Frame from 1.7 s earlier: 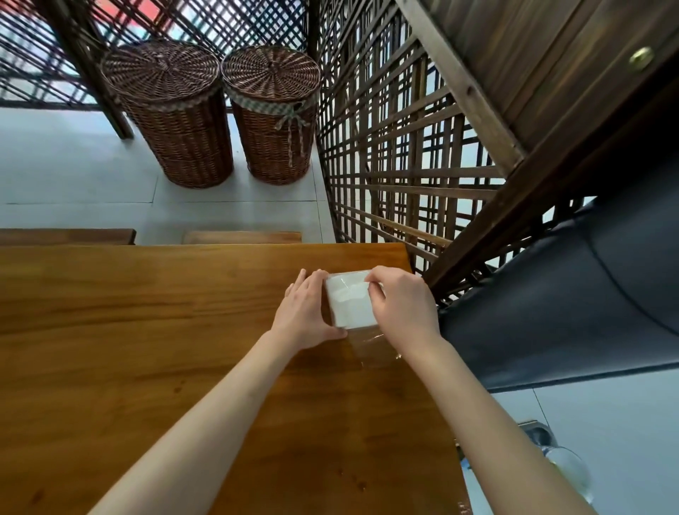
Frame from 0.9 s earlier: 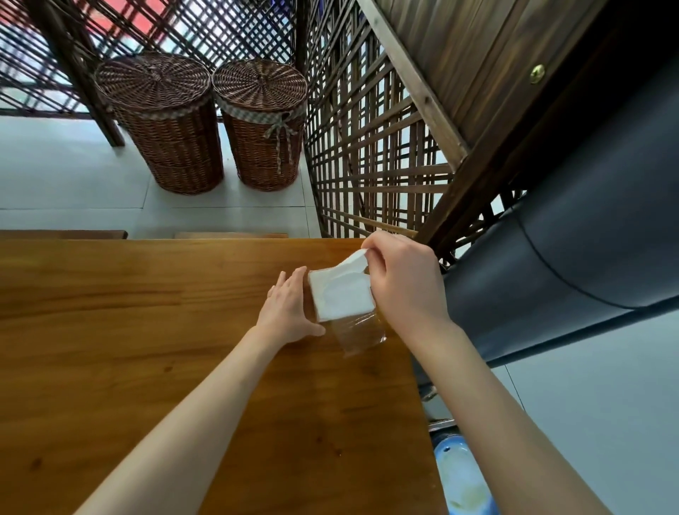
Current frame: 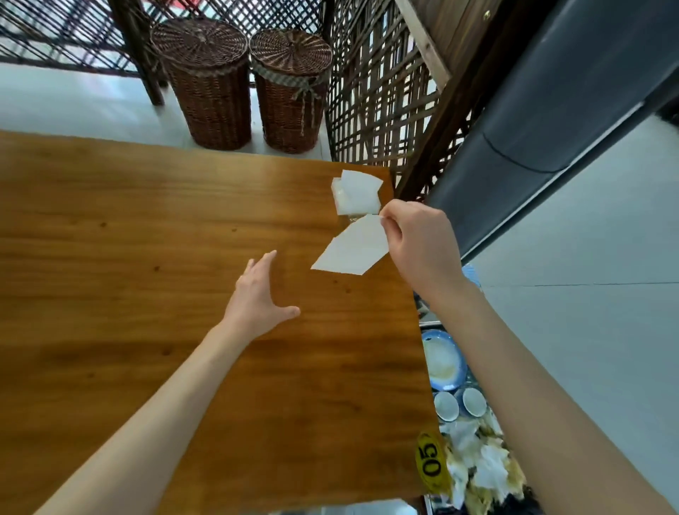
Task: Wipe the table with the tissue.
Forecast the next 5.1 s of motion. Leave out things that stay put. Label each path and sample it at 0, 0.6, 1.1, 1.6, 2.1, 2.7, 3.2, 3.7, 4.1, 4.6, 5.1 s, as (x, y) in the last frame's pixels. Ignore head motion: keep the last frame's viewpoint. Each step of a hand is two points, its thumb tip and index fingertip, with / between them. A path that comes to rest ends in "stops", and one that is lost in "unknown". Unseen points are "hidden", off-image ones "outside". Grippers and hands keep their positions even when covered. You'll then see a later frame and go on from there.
white paper tissue: (354, 248) (366, 387) (338, 408) (326, 396) (328, 388) (336, 382) (357, 345) (339, 292) (325, 285) (335, 290) (302, 322)
left hand: (301, 305)/(274, 248) (303, 414)/(276, 347) (293, 411)/(270, 350) (283, 400)/(273, 349) (287, 344)/(283, 312) (290, 338)/(286, 308) (291, 337)/(286, 307) (291, 337)/(285, 307) (290, 336)/(285, 307) (290, 337)/(285, 307) (254, 346)/(253, 315)
right hand: (382, 211)/(379, 215) (386, 330)/(383, 332) (357, 358)/(357, 362) (329, 399)/(330, 384) (320, 408)/(316, 378) (340, 409)/(330, 383) (364, 361)/(352, 343) (346, 299)/(336, 285) (330, 290)/(318, 276) (339, 296)/(329, 281) (309, 328)/(306, 314)

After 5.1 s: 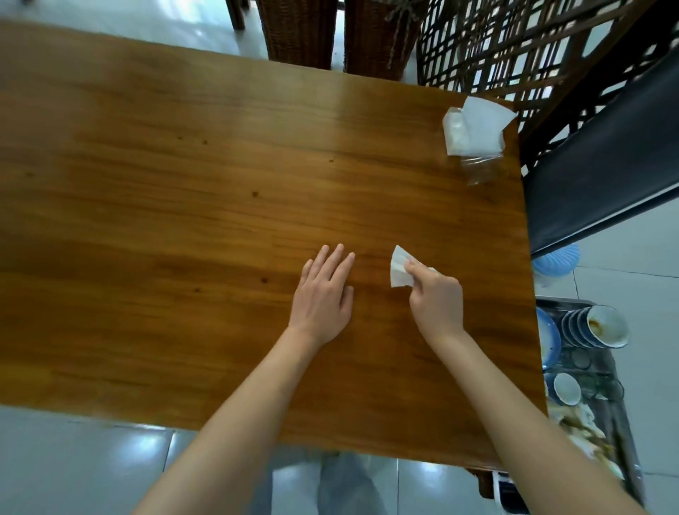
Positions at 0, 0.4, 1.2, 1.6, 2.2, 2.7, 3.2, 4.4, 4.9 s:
white paper tissue: (404, 268) (278, 277) (232, 274) (216, 298) (260, 255) (260, 239) (262, 207) (206, 194) (198, 125)
left hand: (350, 285)/(351, 253) (165, 271)/(166, 241) (153, 251)/(160, 222) (150, 249)/(161, 223) (150, 248)/(160, 222) (151, 247)/(160, 221) (148, 246)/(159, 219) (152, 248)/(159, 219) (142, 138)/(143, 113)
right hand: (411, 275)/(408, 260) (284, 287)/(285, 270) (227, 295)/(228, 262) (202, 353)/(195, 315) (261, 254)/(266, 254) (263, 236)/(264, 238) (268, 201)/(269, 203) (213, 191)/(212, 193) (209, 123)/(204, 125)

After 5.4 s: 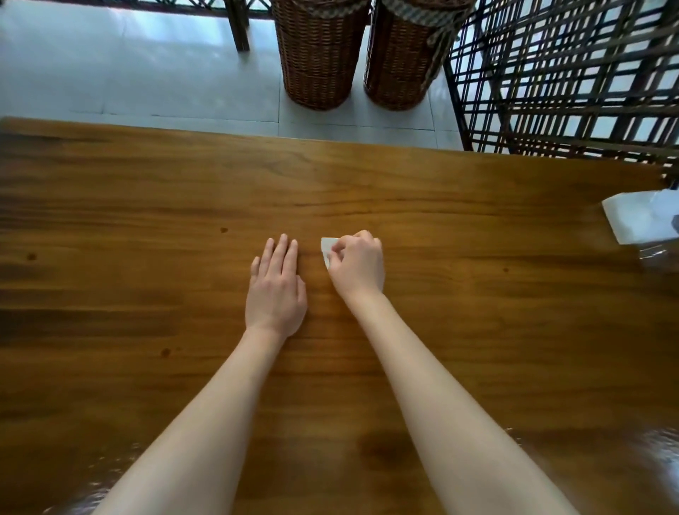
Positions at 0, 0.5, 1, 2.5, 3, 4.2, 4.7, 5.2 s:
white paper tissue: (330, 250) (353, 245) (362, 249) (518, 254) (424, 309) (339, 245) (364, 327) (256, 325)
left hand: (297, 272)/(292, 241) (295, 271)/(291, 240) (294, 271)/(290, 240) (379, 288)/(379, 254) (375, 285)/(379, 254) (288, 325)/(280, 292) (274, 331)/(272, 301) (89, 342)/(87, 312)
right hand: (337, 244)/(335, 242) (371, 246)/(362, 246) (385, 255)/(371, 250) (529, 260)/(530, 249) (441, 323)/(428, 308) (357, 251)/(346, 239) (377, 328)/(367, 317) (273, 328)/(255, 322)

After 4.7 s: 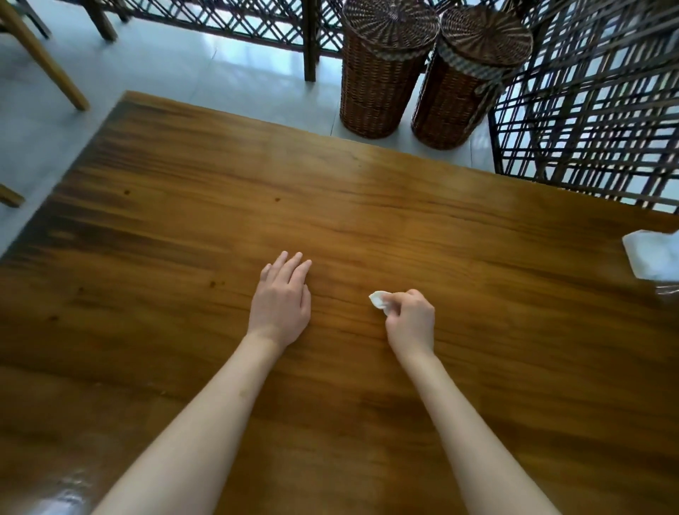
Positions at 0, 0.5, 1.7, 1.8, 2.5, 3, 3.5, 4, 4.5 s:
white paper tissue: (380, 301) (289, 275) (291, 200) (286, 189) (232, 250) (204, 279) (206, 285) (203, 300) (143, 209)
left hand: (303, 283)/(306, 259) (157, 258)/(160, 237) (203, 205)/(209, 182) (203, 205)/(210, 183) (202, 205)/(209, 182) (200, 204)/(209, 182) (201, 204)/(209, 182) (158, 198)/(170, 169) (72, 213)/(76, 185)
right hand: (391, 303)/(384, 293) (302, 280)/(289, 272) (296, 198)/(292, 195) (292, 187)/(288, 183) (234, 248)/(231, 246) (211, 283)/(204, 283) (209, 290)/(204, 288) (203, 295)/(199, 297) (145, 202)/(142, 201)

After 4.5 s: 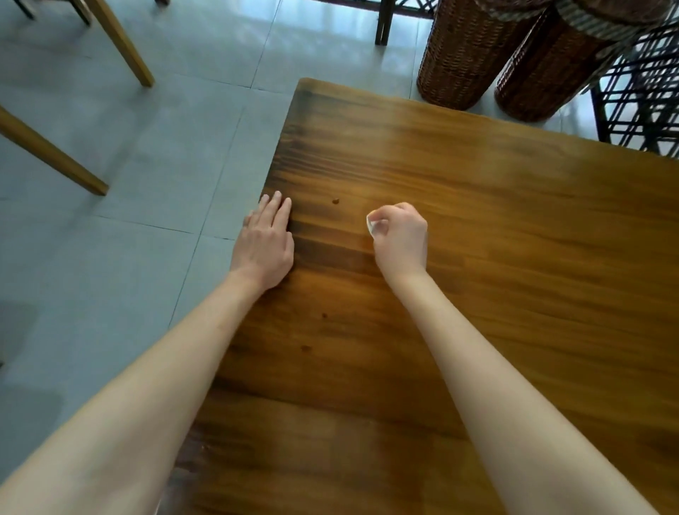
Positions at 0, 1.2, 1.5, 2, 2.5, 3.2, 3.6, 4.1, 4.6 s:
white paper tissue: (375, 224) (342, 202) (331, 224) (330, 301) (304, 356) (326, 324) (295, 390) (324, 408) (348, 443)
left hand: (289, 227)/(286, 195) (288, 227)/(286, 197) (289, 227)/(287, 196) (271, 278)/(272, 245) (250, 337)/(251, 303) stops
right hand: (380, 217)/(371, 215) (347, 195)/(342, 194) (338, 217)/(332, 218) (340, 292)/(331, 288) (307, 354)/(300, 350) (335, 320)/(327, 315) (303, 396)/(294, 390) (333, 418)/(325, 409) (358, 462)/(347, 456)

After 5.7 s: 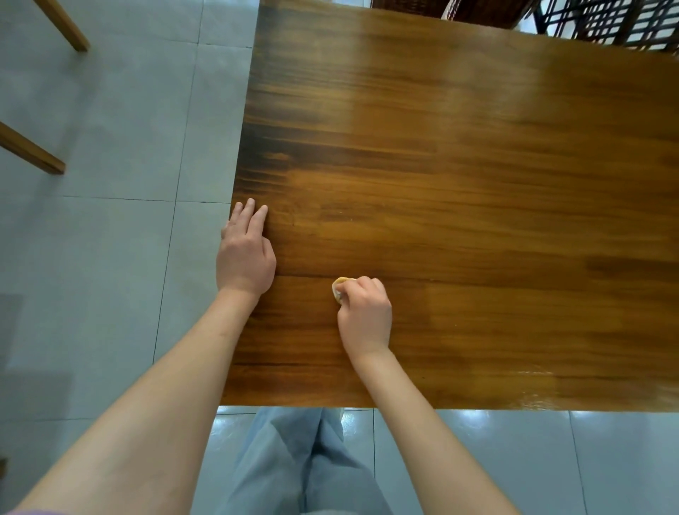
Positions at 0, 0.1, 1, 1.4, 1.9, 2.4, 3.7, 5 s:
white paper tissue: (341, 289) (345, 295) (464, 294) (576, 299) outside outside outside outside
left hand: (263, 232)/(262, 205) (263, 234)/(261, 205) (346, 247)/(349, 189) (458, 242)/(499, 141) outside outside outside outside
right hand: (345, 295)/(338, 288) (353, 296)/(343, 288) (466, 288)/(460, 284) (586, 292)/(585, 286) outside outside outside outside

